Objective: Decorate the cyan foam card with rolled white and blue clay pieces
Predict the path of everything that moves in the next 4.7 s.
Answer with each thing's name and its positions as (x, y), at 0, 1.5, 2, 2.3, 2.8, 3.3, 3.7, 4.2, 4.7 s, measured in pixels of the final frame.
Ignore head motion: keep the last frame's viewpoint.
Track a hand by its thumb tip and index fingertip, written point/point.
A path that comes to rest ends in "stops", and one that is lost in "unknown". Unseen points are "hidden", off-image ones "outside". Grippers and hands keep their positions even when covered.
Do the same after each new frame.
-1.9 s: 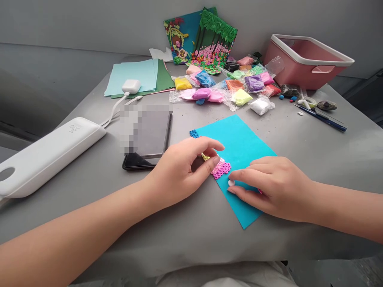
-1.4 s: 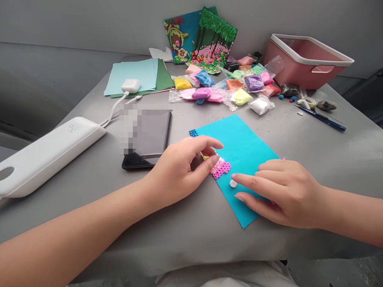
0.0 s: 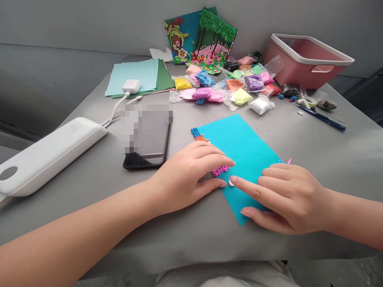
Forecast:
pink sculpting tool: (289, 161) (246, 155) (262, 157) (261, 145) (245, 152) (240, 152) stops
left hand: (224, 180)/(232, 168) (239, 187)/(216, 171) (231, 163)/(218, 161) (223, 178)/(221, 159) (223, 183)/(224, 168) (223, 184)/(223, 171) stops
right hand: (249, 208)/(235, 184) (241, 166)/(250, 104) (249, 152)/(240, 154) (251, 151)/(239, 161) (232, 163)/(239, 161) (225, 165)/(234, 160) (225, 162)/(236, 158) (226, 159)/(238, 158) (225, 159)/(238, 160)

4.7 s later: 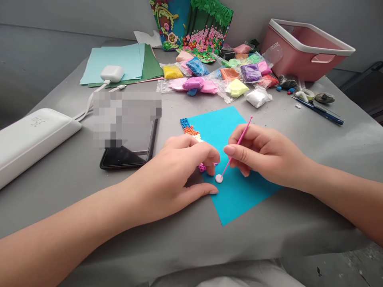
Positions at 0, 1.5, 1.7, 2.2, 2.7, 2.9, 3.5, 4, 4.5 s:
pink sculpting tool: (237, 147) (233, 147) (232, 147) (230, 148) (230, 150) (231, 150) (235, 148) stops
right hand: (216, 157)/(232, 157) (215, 152)/(229, 155) (215, 150)/(229, 155) (213, 153)/(227, 156) (212, 152)/(227, 160) (212, 154)/(227, 161) (213, 158)/(230, 158) stops

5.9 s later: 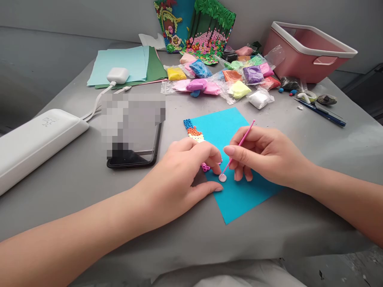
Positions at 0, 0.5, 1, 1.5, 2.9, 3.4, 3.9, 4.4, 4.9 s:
pink sculpting tool: (239, 147) (244, 140) (234, 148) stops
right hand: (219, 154)/(234, 155) (227, 139)/(238, 145) (216, 150)/(230, 155) (213, 149)/(228, 153) (214, 147)/(229, 153) (215, 148)/(230, 153) (218, 146)/(229, 155) (216, 147)/(228, 155) (215, 149)/(227, 156)

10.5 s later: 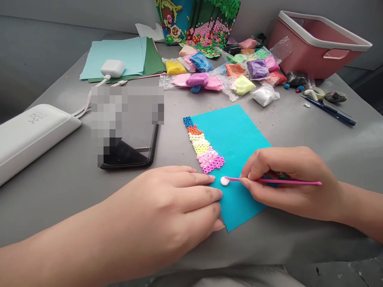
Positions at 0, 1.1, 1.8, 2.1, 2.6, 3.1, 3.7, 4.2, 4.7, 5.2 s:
pink sculpting tool: (274, 181) (272, 193) (280, 199) (276, 194) (278, 189) (278, 191) (275, 187) (277, 187) (275, 186) (305, 146)
right hand: (244, 179)/(259, 191) (245, 189)/(259, 200) (247, 192)/(262, 203) (248, 191)/(261, 201) (245, 185)/(260, 194) (245, 187)/(262, 197) (245, 184)/(260, 195) (245, 183)/(261, 193) (245, 181)/(261, 191) (264, 145)/(278, 148)

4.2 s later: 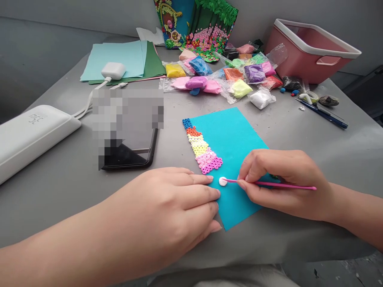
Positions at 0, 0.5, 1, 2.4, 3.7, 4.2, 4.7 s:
pink sculpting tool: (270, 184) (268, 183) (294, 146) (358, 92) stops
left hand: (218, 221)/(218, 220) (219, 221)/(212, 224) (215, 197)/(218, 197) (204, 80)/(203, 82) (237, 71)/(219, 90) (229, 75)/(214, 91) (227, 82)/(212, 97)
right hand: (241, 182)/(256, 191) (242, 180)/(257, 189) (259, 145)/(272, 149) (296, 110)/(283, 118) (325, 26)/(332, 37) unknown

